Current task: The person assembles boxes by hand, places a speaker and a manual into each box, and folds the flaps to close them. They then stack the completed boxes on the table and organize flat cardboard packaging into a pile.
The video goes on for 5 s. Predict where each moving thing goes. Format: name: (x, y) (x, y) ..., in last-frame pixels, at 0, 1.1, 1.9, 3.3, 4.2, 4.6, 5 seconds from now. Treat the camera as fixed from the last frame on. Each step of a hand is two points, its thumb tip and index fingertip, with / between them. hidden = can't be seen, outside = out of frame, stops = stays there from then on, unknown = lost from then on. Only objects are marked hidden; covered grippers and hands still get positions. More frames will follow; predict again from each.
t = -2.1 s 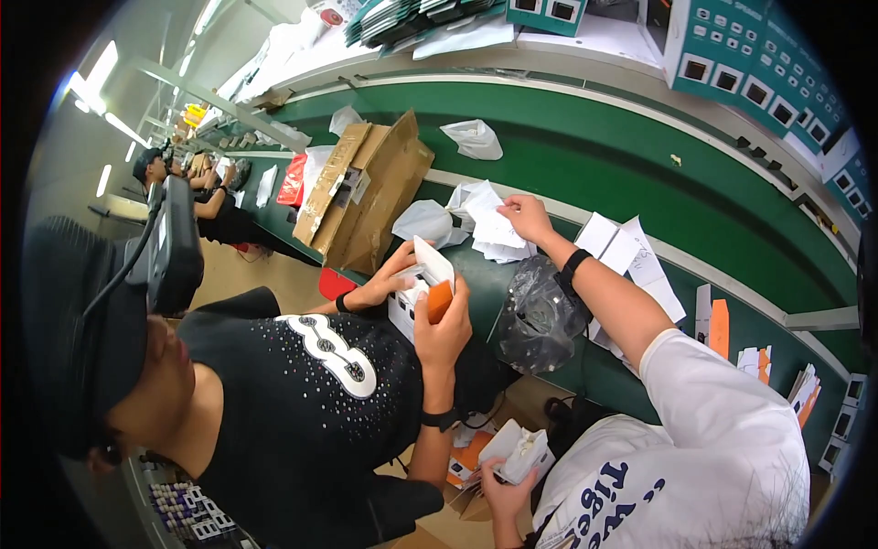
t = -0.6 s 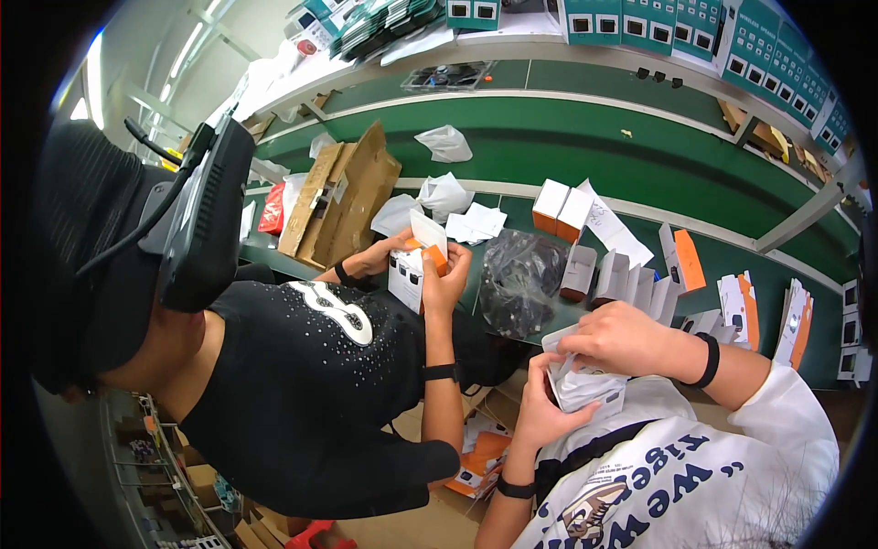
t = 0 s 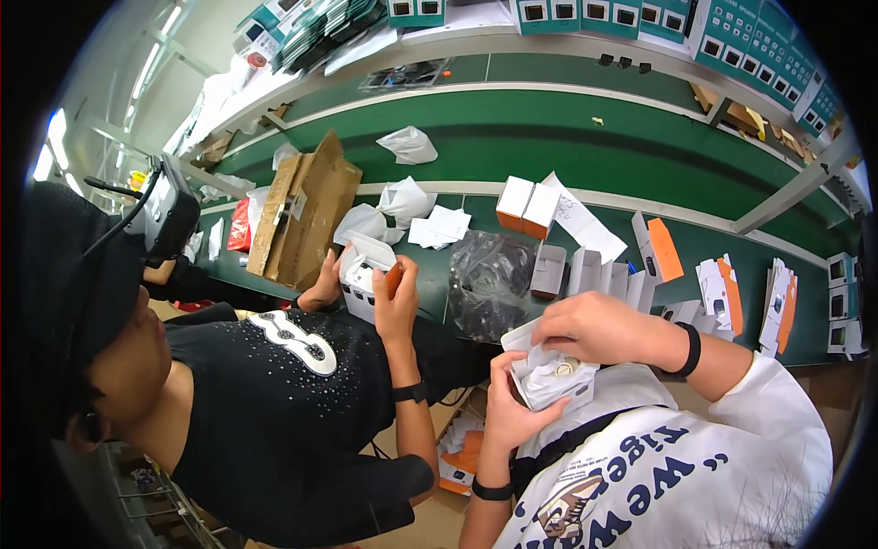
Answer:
white and orange speaker box: (551, 375) hidden (555, 375) (550, 377) (552, 380) (556, 381) (565, 392)
white paper manual: (545, 358) (547, 356) (552, 369) (550, 391) (552, 397) (554, 399) hidden
right hand: (549, 348)/(539, 339) (552, 337)/(541, 335) (557, 353)/(547, 349) (565, 386)/(562, 378) (568, 389)/(567, 381) (574, 391)/(565, 382) (584, 372)/(580, 346)

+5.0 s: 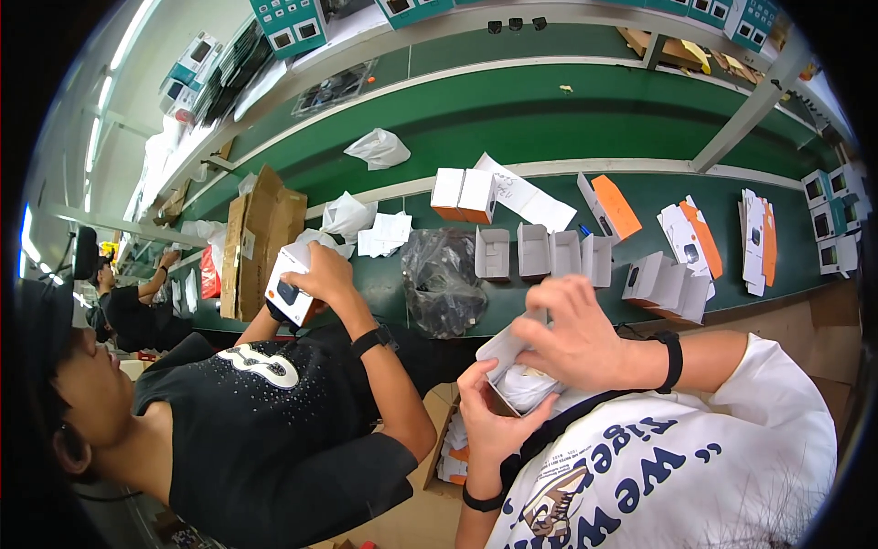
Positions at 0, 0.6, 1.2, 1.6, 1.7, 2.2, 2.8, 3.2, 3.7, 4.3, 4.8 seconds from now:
white and orange speaker box: (521, 377) (539, 383) (498, 380) (478, 417) (480, 422) (478, 422) (478, 418) (504, 403) (588, 396) (683, 379) (718, 370)
small black cable: hidden hidden hidden hidden hidden hidden (410, 276) (478, 346) (589, 407) (680, 386) (710, 366)
left hand: (554, 396)/(492, 361) (560, 401)/(512, 360) (521, 407)/(470, 380) (504, 430)/(448, 427) (504, 433)/(448, 434) (504, 434)/(448, 435) (504, 423)/(444, 418) (532, 421)/(461, 403) unknown
right hand: (534, 354)/(516, 330) (550, 354)/(520, 321) (492, 295)/(480, 276) (445, 296)/(445, 293) (446, 291)/(446, 288) (446, 303)/(449, 290) (421, 267)/(425, 258) (493, 365)/(483, 344) (607, 401)/(597, 400) (699, 411)/(695, 389) (745, 366)/(754, 328)

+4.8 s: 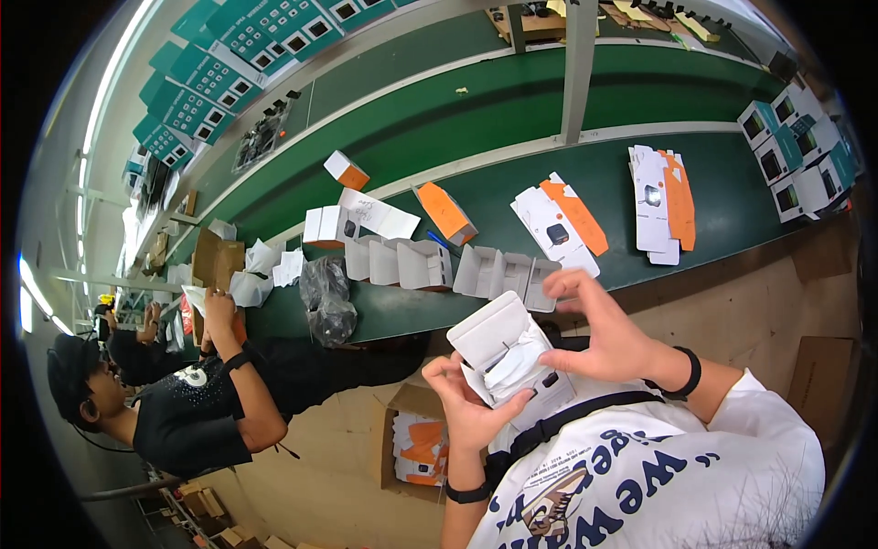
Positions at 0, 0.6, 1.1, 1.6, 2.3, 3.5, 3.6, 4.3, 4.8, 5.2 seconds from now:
white and orange speaker box: (512, 365) (531, 360) (519, 364) (515, 372) (511, 368) (722, 209) (723, 208) (717, 213) stops
open white and orange box: (477, 272) (477, 272) (477, 272) (477, 272) (477, 272) (477, 272) (477, 272) (473, 277) (426, 294) (429, 290)
open white and orange box: (513, 277) (513, 277) (513, 277) (513, 277) (513, 277) (513, 277) (513, 277) (505, 280) (446, 289) (446, 289)
open white and orange box: (543, 285) (543, 285) (543, 285) (543, 285) (543, 285) (543, 285) (543, 285) (535, 286) (478, 291) (478, 291)
left hand: (530, 391)/(467, 358) (538, 380)/(512, 357) (528, 379)/(484, 358) (497, 368)/(494, 348) (507, 371)/(495, 348) (443, 388)/(436, 381) (448, 387)/(441, 380) (444, 317)/(422, 296) (417, 323)/(404, 306) (424, 326)/(401, 306)
right hand: (542, 361)/(549, 312) (542, 353)/(542, 336) (536, 352)/(520, 343) (517, 372)/(509, 358) (516, 356)/(509, 351) (723, 211)/(733, 224) (724, 213)/(733, 225) (538, 285)/(540, 268) (489, 264)/(498, 254) (460, 223)/(481, 197)

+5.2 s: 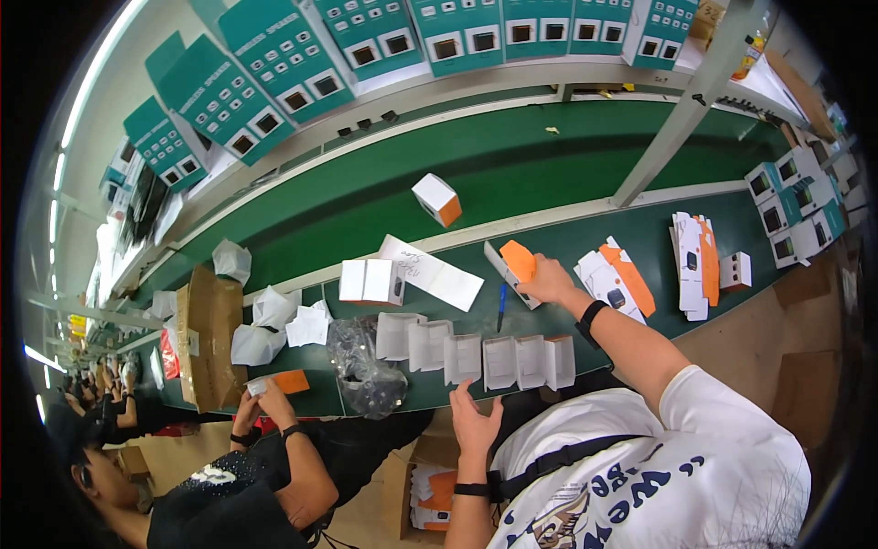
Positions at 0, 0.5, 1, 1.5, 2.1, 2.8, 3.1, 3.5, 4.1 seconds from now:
open white and orange box: (499, 362) (494, 364) (481, 362) stops
open white and orange box: (531, 362) (524, 358) (513, 356) stops
open white and orange box: (516, 270) (580, 356) (567, 333) stops
closed white and orange speaker box: (436, 199) (436, 199) (436, 199) (460, 191) (616, 248) (741, 325) (764, 301) (765, 269) (781, 254)
pair of closed white and orange boxes: (372, 281) (372, 281) (372, 281) (372, 281) (368, 288) (360, 270) (403, 244) (647, 256) (757, 257)
left hand: (495, 399)/(469, 381) (515, 389)/(475, 383) (487, 423)/(472, 423) (453, 416)/(451, 420) (393, 301)/(340, 266) (360, 276)/(318, 246) (370, 282)/(310, 238) (605, 291)/(553, 226) (718, 291)/(709, 240)
right hand: (521, 288)/(537, 260) (574, 373)/(583, 345) (537, 254)/(536, 235) (460, 216)/(472, 189) (626, 282)/(635, 252) (730, 336)/(733, 343) (744, 307)/(755, 314) (729, 292)/(740, 278) (725, 274)/(744, 258)

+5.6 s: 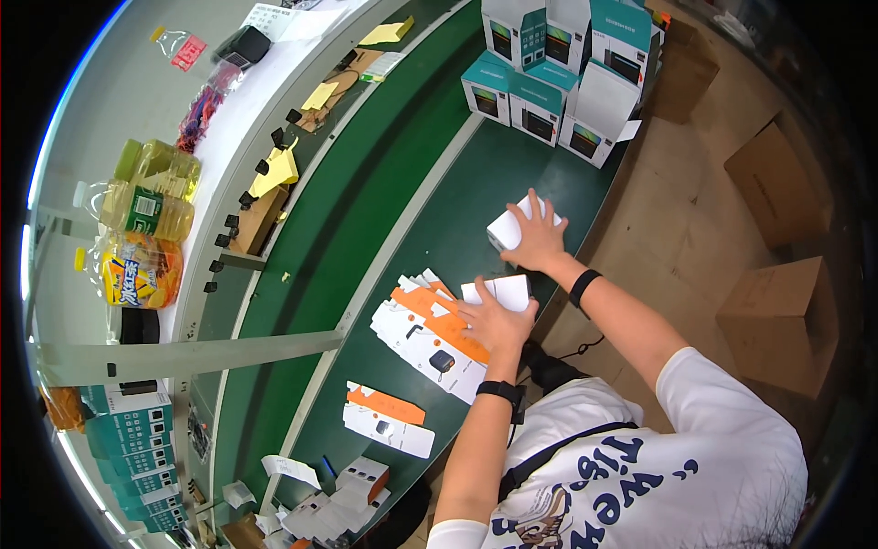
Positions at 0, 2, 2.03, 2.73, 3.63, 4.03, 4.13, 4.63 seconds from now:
white and orange speaker box: (508, 233) (525, 237) stops
pair of closed white and orange boxes: (497, 296) (486, 259) stops
thin stack of flat box blanks: (388, 420) (384, 439) (377, 445) (364, 421) stops
white and orange folding box blank: hidden (373, 479) (371, 495) outside outside outside outside outside
left hand: (532, 304)/(480, 279) (374, 505)/(360, 492) (368, 509)/(359, 494) outside outside outside outside outside
right hand: (509, 258)/(515, 205) (374, 443)/(359, 426) (370, 464)/(353, 446) outside/(329, 543) outside outside outside outside

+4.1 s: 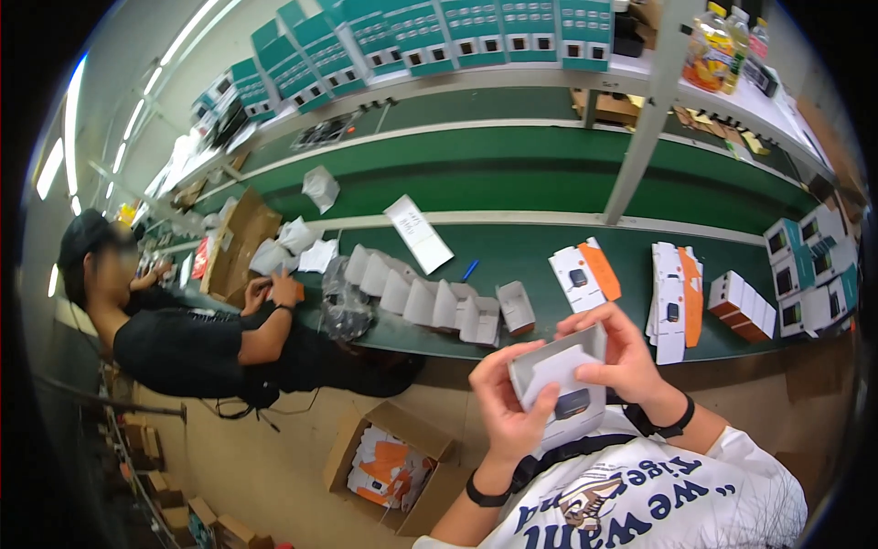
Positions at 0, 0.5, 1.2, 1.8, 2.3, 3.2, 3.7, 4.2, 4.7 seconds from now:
white and orange folding box blank: (562, 386) (576, 394) (560, 382) (557, 368) (556, 353) (525, 362) (528, 355) (574, 300) (523, 314)
left hand: (560, 385)/(513, 350) (570, 385)/(540, 376) (576, 368)/(540, 350) (593, 373)/(562, 358) (589, 356)/(564, 354) (569, 369)/(564, 384) (571, 371)/(578, 381) (566, 369)/(547, 340) (527, 366)/(513, 346)
right hand: (577, 379)/(582, 333) (605, 372)/(593, 357) (578, 387)/(610, 356) (598, 334)/(594, 330) (595, 338)/(602, 326) (561, 355)/(547, 302) (573, 343)/(553, 294) (590, 327)/(591, 289) (538, 338)/(552, 310)

